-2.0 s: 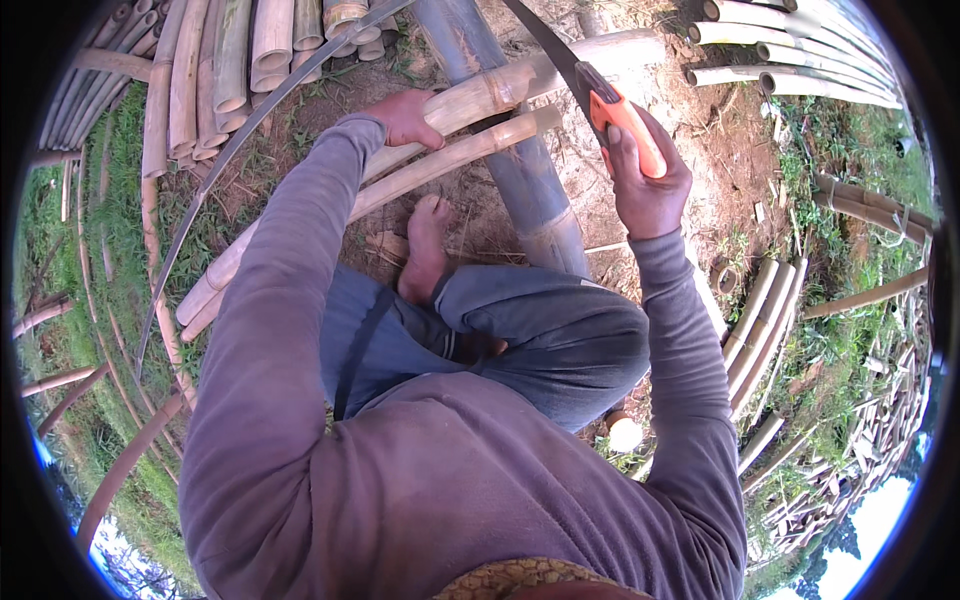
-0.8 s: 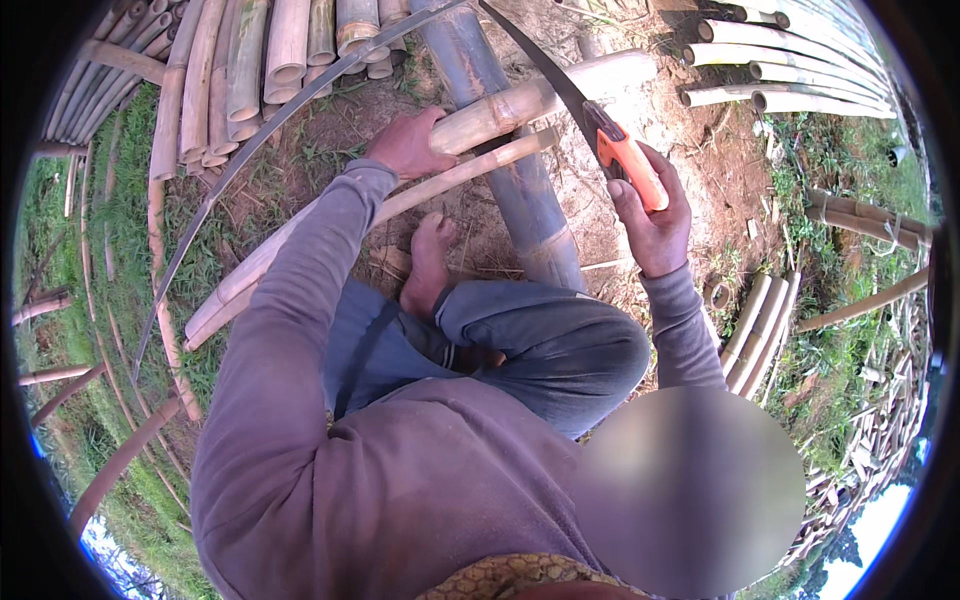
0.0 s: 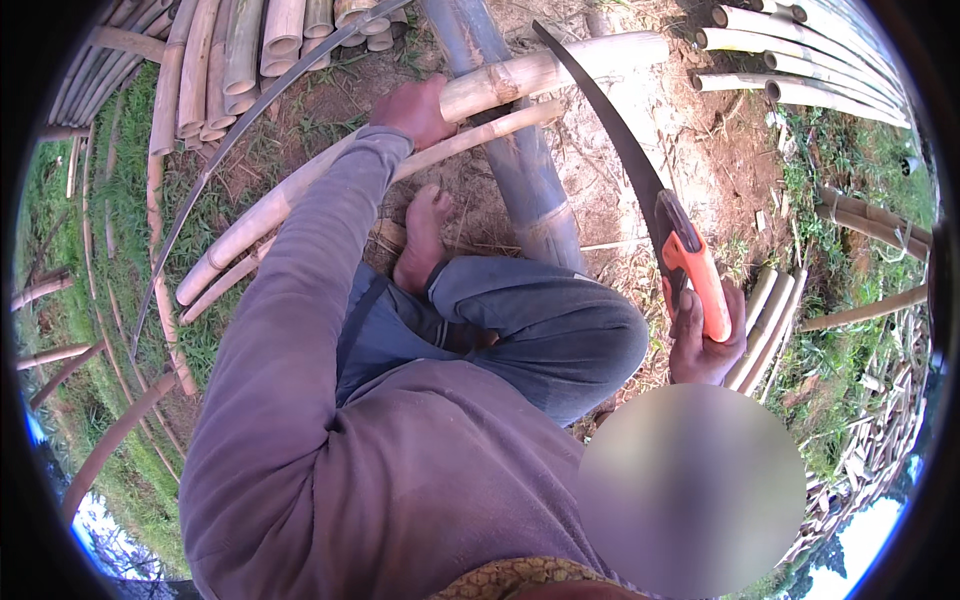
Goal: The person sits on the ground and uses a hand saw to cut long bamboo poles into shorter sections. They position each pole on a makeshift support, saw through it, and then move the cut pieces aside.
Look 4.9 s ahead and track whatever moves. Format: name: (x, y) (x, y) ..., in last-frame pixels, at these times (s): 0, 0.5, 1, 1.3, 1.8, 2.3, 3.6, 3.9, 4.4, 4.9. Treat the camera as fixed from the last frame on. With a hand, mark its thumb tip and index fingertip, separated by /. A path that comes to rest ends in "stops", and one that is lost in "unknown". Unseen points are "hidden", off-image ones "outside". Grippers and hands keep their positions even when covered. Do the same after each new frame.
hand saw with orange handle: (654, 202) (633, 167) (627, 165) (596, 95) (605, 125) (598, 104) (599, 112) (578, 70) (596, 98) (611, 164)
pale bamboo pole section: (338, 157) (333, 153) (380, 148) (386, 144) (335, 155) (332, 153) (388, 148) (387, 135) (387, 141) (338, 150)
left hand: (452, 129)/(442, 94) (448, 125)/(439, 89) (446, 130)/(442, 94) (450, 131)/(449, 97) (453, 124)/(443, 87) (453, 123)/(443, 84) (454, 129)/(451, 93) (446, 129)/(453, 102) (451, 126)/(447, 75) (455, 126)/(444, 95)
right hand: (686, 283)/(697, 268) (667, 245)/(672, 232) (662, 245)/(667, 237) (622, 158)/(631, 154) (635, 206)/(641, 198) (624, 178)/(634, 173) (622, 177)/(631, 171) (591, 128)/(605, 126) (616, 170)/(630, 164) (628, 249)/(645, 239)

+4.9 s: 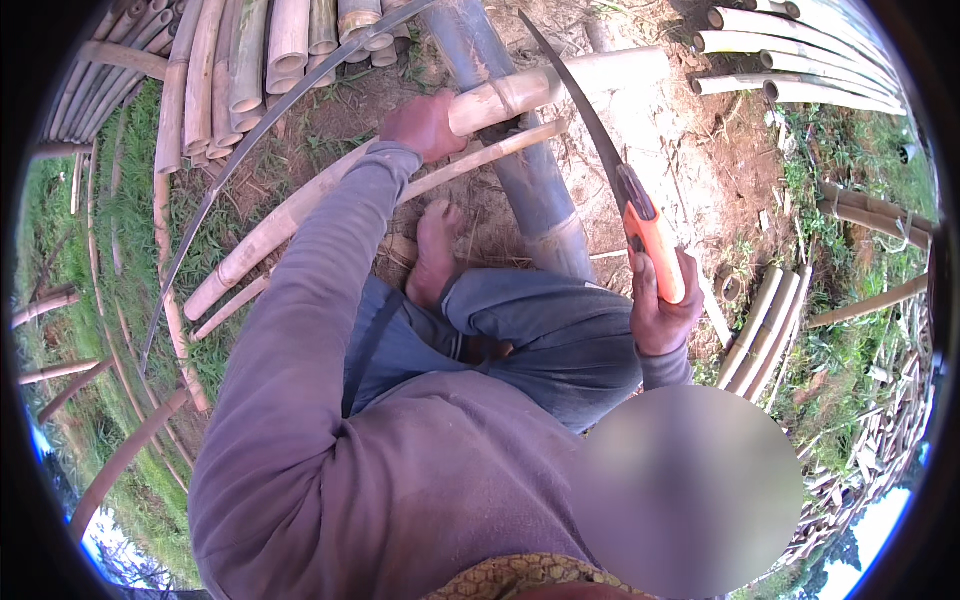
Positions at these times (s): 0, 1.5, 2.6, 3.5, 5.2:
hand saw with orange handle: (618, 177) (625, 193) (634, 215) (587, 95) (590, 123)
pale bamboo pole section: (348, 168) (394, 162) (394, 159) (343, 171) (386, 164)
left hand: (463, 142)/(451, 111) (458, 145)/(454, 113) (462, 145)/(463, 121) (481, 131)/(452, 108) (468, 116)/(455, 127)
right hand: (637, 260)/(654, 249) (645, 272)/(662, 264) (650, 287)/(664, 274) (614, 168)/(626, 166) (624, 196)/(632, 189)

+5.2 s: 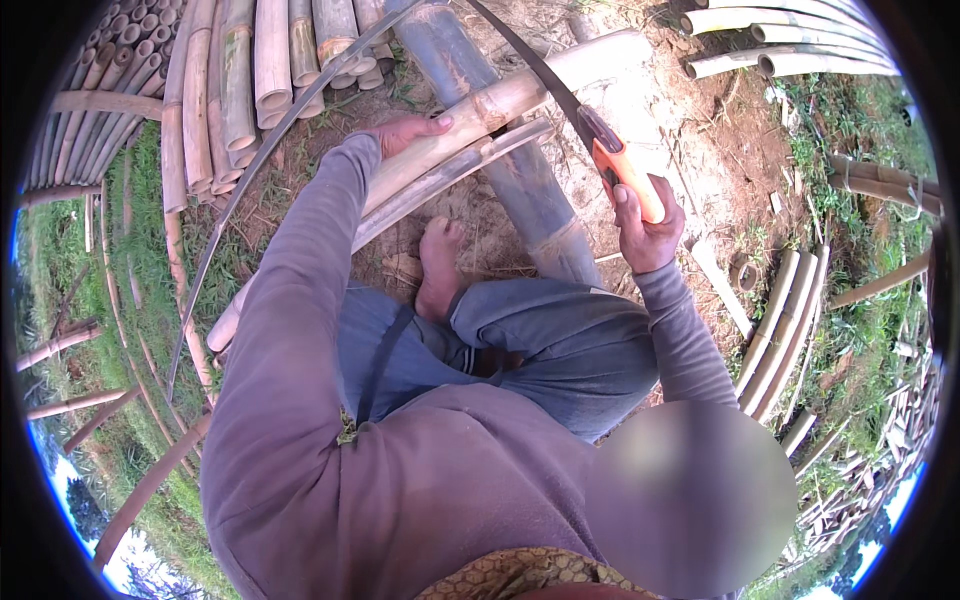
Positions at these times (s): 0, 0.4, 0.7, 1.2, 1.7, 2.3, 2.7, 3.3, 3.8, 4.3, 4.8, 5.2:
hand saw with orange handle: (579, 117) (563, 94) (572, 89) (566, 90) (600, 144) (663, 145) (673, 178) stops
pale bamboo pole section: (382, 180) (369, 189) (327, 207) (332, 194) (407, 158) (443, 140) (433, 140) (437, 143) (395, 159) (292, 116) (791, 512) (737, 485)
short bamboo offcut: hidden hidden hidden hidden (605, 60) (605, 60) (588, 92) (495, 272) hidden hidden hidden hidden
left hand: (457, 125)/(449, 136) (462, 125)/(442, 121) (471, 124)/(431, 116) (463, 118)/(435, 124) (464, 124)/(435, 131) (450, 120)/(423, 129) (446, 122)/(422, 133) (423, 107)/(411, 100) (340, 199)/(323, 179) (306, 25)/(326, 19) outside (346, 122)/(340, 102)
right hand: (619, 190)/(627, 181) (599, 167)/(612, 159) (607, 164)/(618, 162) (603, 158)/(614, 155) (631, 205)/(633, 203) (632, 182)/(664, 158) (601, 122)/(606, 93) (503, 233)/(490, 232) (846, 533)/(852, 526) (473, 327)/(508, 265) (858, 353)/(850, 294) (762, 433)/(770, 426)

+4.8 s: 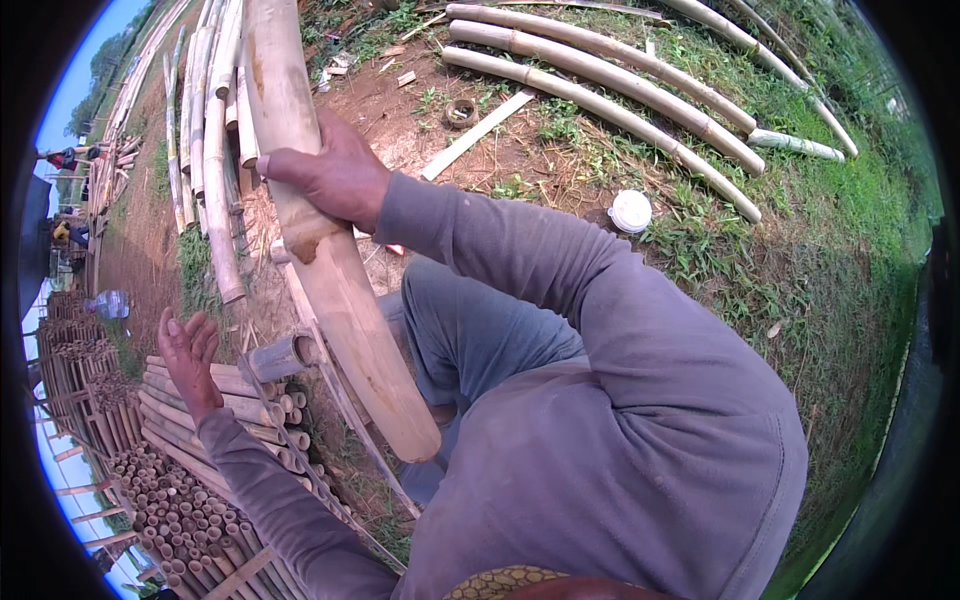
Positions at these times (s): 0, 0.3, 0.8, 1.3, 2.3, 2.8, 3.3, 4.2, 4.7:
pale bamboo pole section: (312, 225) (632, 111) (641, 100) (553, 65) stops
left hand: (167, 330)/(170, 319) (307, 434)/(300, 433) (348, 490)/(341, 491) (422, 470)/(408, 473) unknown
right hand: (264, 169)/(287, 139) (583, 75)/(593, 57) (657, 122)/(671, 87) (472, 321)/(463, 260) unknown

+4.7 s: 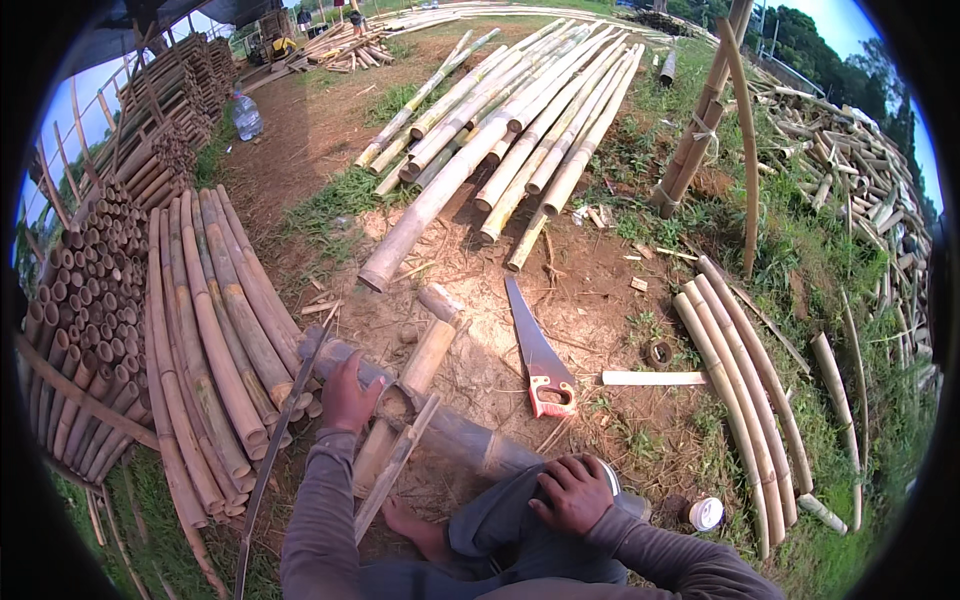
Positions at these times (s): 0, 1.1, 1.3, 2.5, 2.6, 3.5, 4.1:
long thick bamboo pole: (473, 153) (520, 175) (504, 248) (354, 487) (340, 502) (355, 478) (349, 492)
short split bamboo slat: (390, 472) (390, 472) (390, 472) (390, 472) (390, 472) (390, 472) (371, 546)
left hand: (378, 383)/(359, 353) (433, 375)/(425, 356) (371, 544)/(378, 508) outside outside (349, 562)/(295, 546) (347, 560)/(306, 540)
right hand: (533, 505)/(543, 478) (527, 495)/(539, 475) (522, 444)/(523, 423) (466, 236)/(455, 248) (452, 236)/(447, 243) (356, 529)/(336, 506) (419, 490)/(398, 481)

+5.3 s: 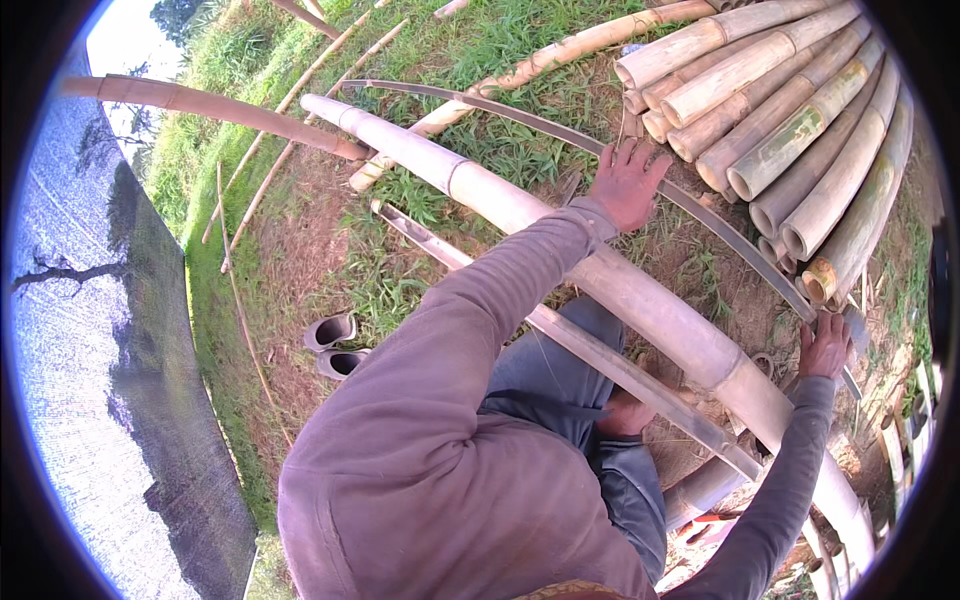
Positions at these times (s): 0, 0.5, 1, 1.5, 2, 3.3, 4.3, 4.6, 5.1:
hand saw with orange handle: (711, 528) (711, 528) (711, 528) (711, 528) (711, 528) (744, 572) (721, 527) (746, 510) (681, 583)
long thin bamboo strip: (638, 168) (582, 187) (538, 203) (592, 280) (607, 271) (610, 264) (610, 280) (611, 283) (601, 293)
left hand: (658, 204)/(666, 164) (570, 178)/(562, 165) (516, 181)/(501, 168) (554, 283)/(573, 226) (663, 338)/(688, 319) (672, 329)/(696, 318) (673, 332)/(697, 319) (666, 346)/(695, 331) (606, 314)/(638, 298)
right hand: (808, 333)/(824, 318) (764, 368)/(782, 342) (701, 353)/(718, 325) (682, 375)/(702, 351) (692, 380)/(723, 365) (670, 587)/(693, 589) (671, 579)/(700, 572) (704, 564)/(729, 556) outside

